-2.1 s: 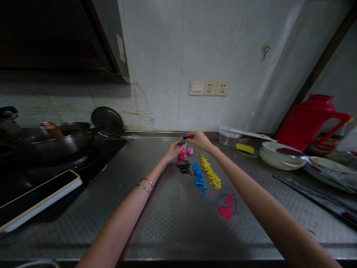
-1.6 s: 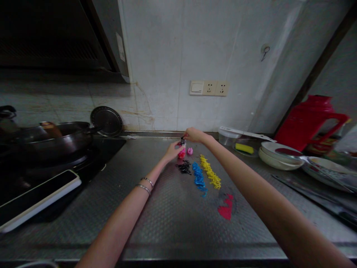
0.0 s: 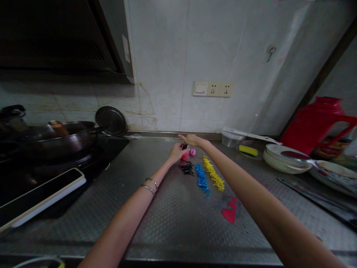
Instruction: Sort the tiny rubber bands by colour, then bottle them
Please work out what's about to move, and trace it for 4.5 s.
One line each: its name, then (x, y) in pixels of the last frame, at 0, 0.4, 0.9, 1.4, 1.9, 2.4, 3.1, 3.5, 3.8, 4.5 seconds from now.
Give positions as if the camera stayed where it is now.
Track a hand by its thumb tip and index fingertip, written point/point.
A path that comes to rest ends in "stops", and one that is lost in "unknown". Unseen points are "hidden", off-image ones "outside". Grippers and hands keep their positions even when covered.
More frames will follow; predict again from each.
bunch of black rubber bands: (187, 169) (187, 169) (187, 169) (188, 169) (187, 168) (187, 168) (187, 168) (187, 167) (189, 165) (189, 139)
right hand: (177, 136)/(184, 146) (188, 134)/(188, 138) (196, 163)/(188, 161) (194, 169)/(184, 165) (188, 172)/(183, 166) (188, 170)/(183, 169) (187, 171)/(181, 167) (188, 170)/(182, 167) (188, 168)/(182, 166) (192, 141)/(188, 138)

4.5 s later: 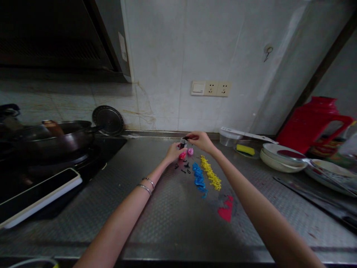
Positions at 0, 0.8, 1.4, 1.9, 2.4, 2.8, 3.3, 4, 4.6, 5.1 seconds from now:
right hand: (189, 140)/(185, 138) (186, 138)/(182, 137) (186, 138)/(183, 138) (182, 135)/(185, 140) (181, 131)/(182, 137) (178, 136)/(180, 137) (192, 142)/(191, 144) (190, 172)/(184, 165) (191, 167)/(183, 166) (192, 164)/(185, 164)

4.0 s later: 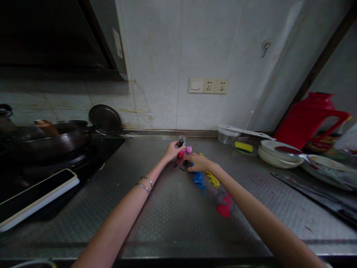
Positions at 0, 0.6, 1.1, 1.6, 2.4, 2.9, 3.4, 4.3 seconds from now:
bunch of black rubber bands: (187, 164) (185, 164) (184, 161) (184, 135) (181, 137) (181, 139) hidden hidden
right hand: (189, 170)/(183, 164) (190, 166)/(182, 164) (190, 162)/(184, 162) (187, 137)/(184, 134) (185, 135)/(179, 134) (180, 133)/(181, 137) (181, 135)/(181, 136) (184, 135)/(184, 135)

